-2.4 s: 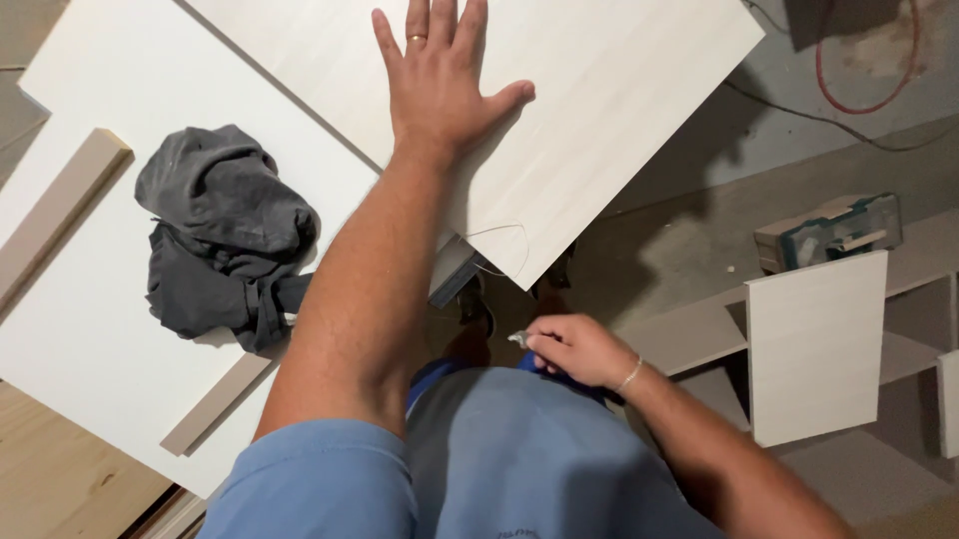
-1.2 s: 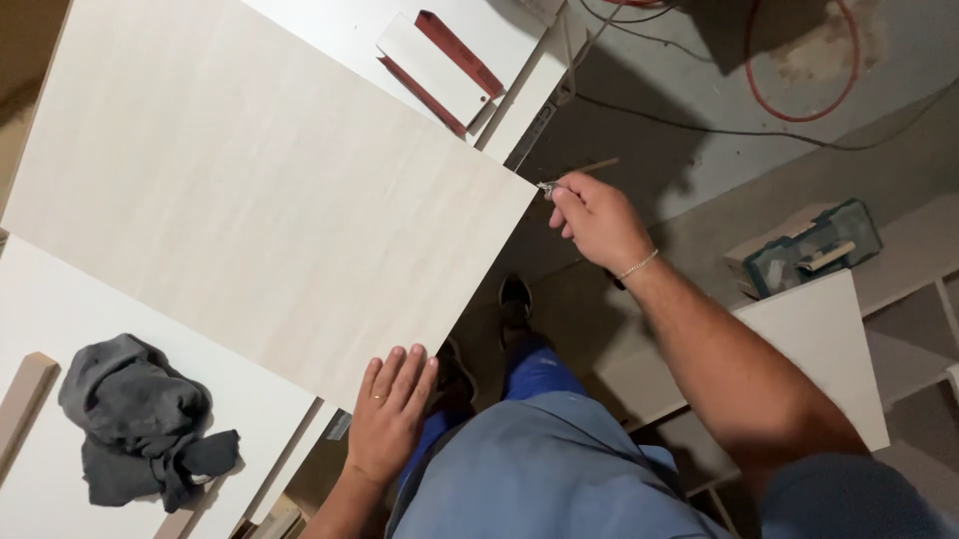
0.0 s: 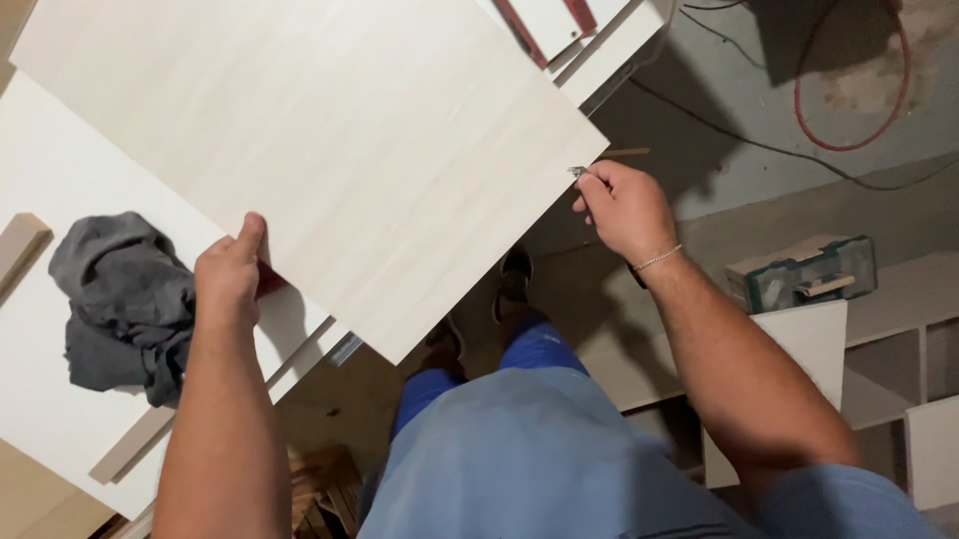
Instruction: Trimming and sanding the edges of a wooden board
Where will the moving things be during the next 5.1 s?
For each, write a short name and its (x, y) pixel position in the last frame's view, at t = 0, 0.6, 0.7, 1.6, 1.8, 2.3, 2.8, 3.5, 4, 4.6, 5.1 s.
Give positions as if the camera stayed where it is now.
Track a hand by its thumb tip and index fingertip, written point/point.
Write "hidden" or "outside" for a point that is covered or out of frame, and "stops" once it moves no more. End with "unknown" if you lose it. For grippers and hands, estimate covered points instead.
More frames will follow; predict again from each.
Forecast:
pale wood-grain board: (315, 105) (322, 118) (324, 119) (335, 121) (317, 110) (332, 100) stops
black and orange utility knife: (584, 178) (515, 243) (501, 256) (399, 366) (410, 389) (307, 331) (224, 301) (239, 342) stops
white sanding block with red-backed sandpaper: (542, 21) (542, 21) (542, 21) (542, 21) (542, 21) (542, 21) outside (528, 208) (524, 314) (486, 275) (582, 168)
left hand: (251, 223)/(247, 247) (256, 205)/(265, 234) (258, 206)/(265, 235) (257, 207)/(270, 230) (266, 224)/(255, 247) (330, 344)/(339, 333) (253, 314)/(197, 313) (509, 233)/(494, 214) (517, 297)/(502, 293) (405, 152)/(372, 58) (403, 162)/(374, 60)
right hand: (585, 181)/(574, 190) (520, 242)/(512, 249) (507, 255)/(498, 261) (406, 365)/(405, 369) (393, 387)/(400, 398) (381, 199)/(387, 167) (493, 3)/outside (532, 183)/(517, 150) (508, 309)/(524, 283) (475, 262)/(504, 260) (584, 139)/(615, 157)

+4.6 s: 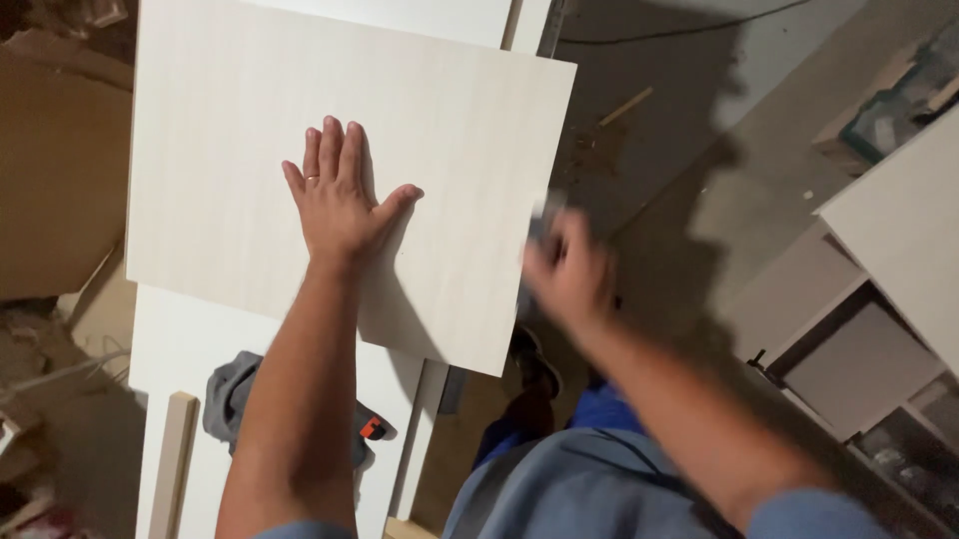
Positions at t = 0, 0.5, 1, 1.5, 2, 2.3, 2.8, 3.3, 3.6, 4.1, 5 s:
white sanding block with red-backed sandpaper: (542, 252) (569, 103) (533, 227) (512, 356) (550, 220) (542, 228) (497, 379) (555, 191) (527, 310) (520, 315) (650, 106)
right hand: (526, 247)/(553, 231) (558, 78)/(594, 72) (515, 209)/(549, 194) (500, 350)/(529, 332) (545, 204)/(561, 182) (526, 211)/(559, 187) (494, 369)/(517, 356) (561, 168)/(576, 170) (511, 293)/(538, 289) (503, 301)/(538, 290) (642, 103)/(659, 80)

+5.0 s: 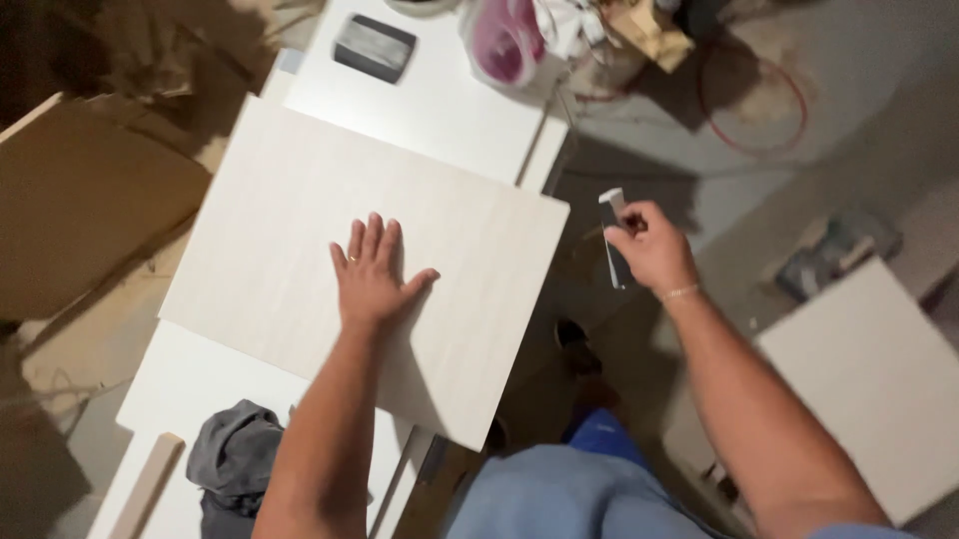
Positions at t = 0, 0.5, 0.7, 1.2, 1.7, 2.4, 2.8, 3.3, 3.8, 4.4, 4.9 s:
pale wood-grain board: (364, 266) (364, 266) (364, 266) (364, 266) (384, 273) outside (310, 306) (320, 315) (404, 315) (406, 299) (395, 286)
white sanding block with red-backed sandpaper: (617, 240) (490, 133) (481, 133) (509, 128) stops
left hand: (434, 271)/(393, 221) (605, 354)/(605, 371) (506, 404)/(527, 403) (491, 440)/(497, 440) (390, 409)/(410, 417) (200, 426)/(188, 427) (57, 495)/(2, 477) (60, 488)/(35, 478) (263, 438)/(244, 412) (308, 379)/(283, 362) (293, 375)/(278, 352)
right hand: (612, 235)/(625, 220) (490, 151)/(503, 131) (481, 154)/(480, 130) (415, 173)/(420, 154) (399, 156)/(425, 171) (264, 43)/outside (319, 71)/(270, 66) (356, 74)/(321, 89) (445, 171)/(420, 187) (437, 183)/(419, 184) (432, 175)/(419, 176)

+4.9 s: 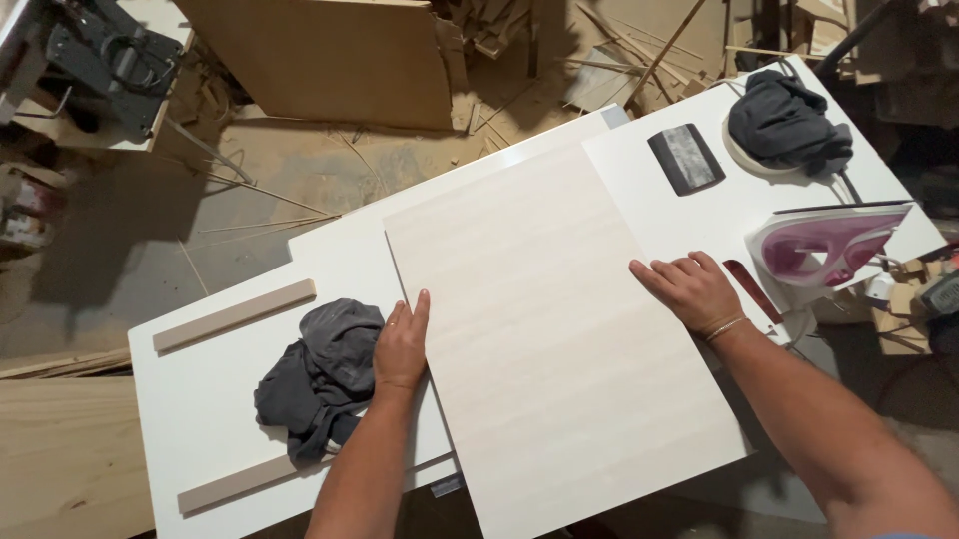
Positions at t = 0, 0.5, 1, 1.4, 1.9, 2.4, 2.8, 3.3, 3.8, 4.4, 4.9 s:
pale wood-grain board: (547, 326) (548, 328) (545, 318) (537, 319) (559, 309) (535, 284) stops
black and orange utility knife: (388, 403) (388, 403) (388, 403) (388, 403) (388, 403) (390, 384) (685, 485) (778, 501) (776, 490) stops
left hand: (418, 316)/(425, 292) (421, 316)/(426, 292) (427, 314)/(430, 289) (421, 308)/(431, 283) (307, 405)/(311, 403) (398, 407)/(381, 396) (680, 503)/(685, 515) (627, 341)/(612, 286) stops
right hand: (648, 276)/(639, 268) (659, 284)/(635, 263) (668, 279)/(645, 264) (790, 374)/(793, 367) (636, 455)/(626, 463) (620, 472)/(625, 483) (679, 471)/(642, 455) (775, 464)/(754, 450) (766, 452)/(747, 440) stops

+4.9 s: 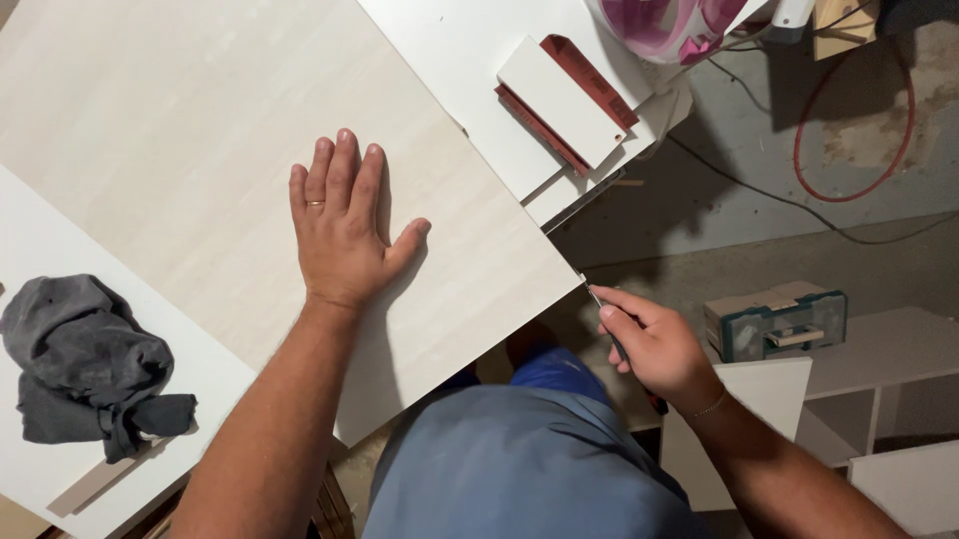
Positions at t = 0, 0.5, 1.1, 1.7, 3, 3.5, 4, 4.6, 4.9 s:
black and orange utility knife: (619, 344) (616, 342) (629, 325) (594, 311) (591, 319) (593, 288) (566, 279) (576, 277) (582, 281)
left hand: (428, 221)/(378, 148) (428, 224)/(378, 152) (427, 229)/(377, 157) (427, 234)/(377, 163) (425, 226)/(382, 161) (417, 229)/(379, 165) stops
right hand: (607, 310)/(599, 294) (605, 310)/(595, 293) (620, 291)/(600, 275) (577, 283)/(560, 291) (567, 278)/(566, 300) (577, 282)/(579, 305) (560, 275)/(545, 291) (565, 271)/(560, 302) (572, 276)/(571, 306)

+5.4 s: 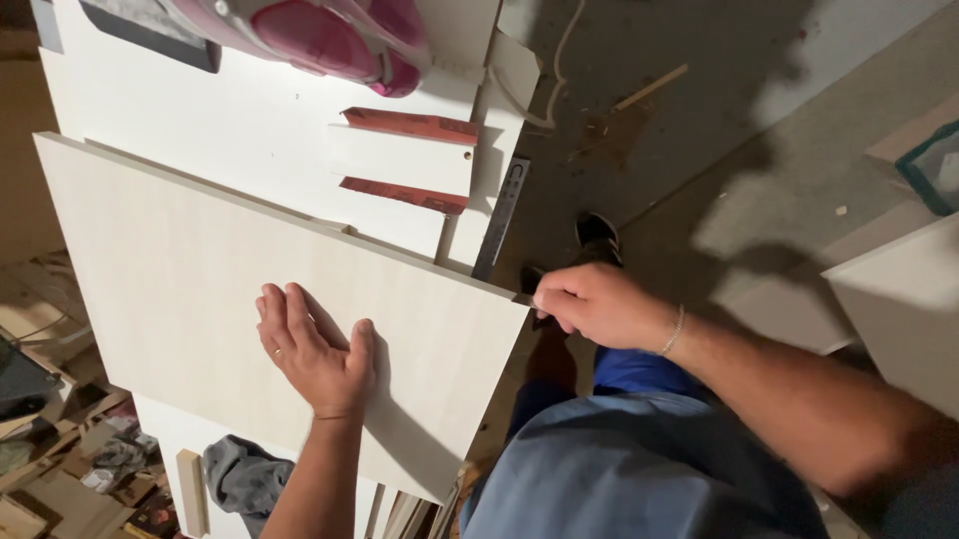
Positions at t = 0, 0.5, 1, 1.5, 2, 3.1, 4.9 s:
black and orange utility knife: (530, 301) (552, 290) (558, 289) (598, 343) (579, 384) (567, 389) (537, 503)
left hand: (368, 319)/(292, 287) (374, 317)/(295, 287) (374, 315)/(295, 283) (365, 315)/(293, 279) (368, 317)/(291, 278) (365, 392)/(287, 336) (369, 386)/(291, 339)
right hand: (544, 295)/(543, 318) (559, 292)/(557, 290) (554, 294)/(569, 292) (553, 297)/(558, 320) (537, 325)/(539, 347) (529, 340)/(527, 352) (526, 494)/(530, 497)

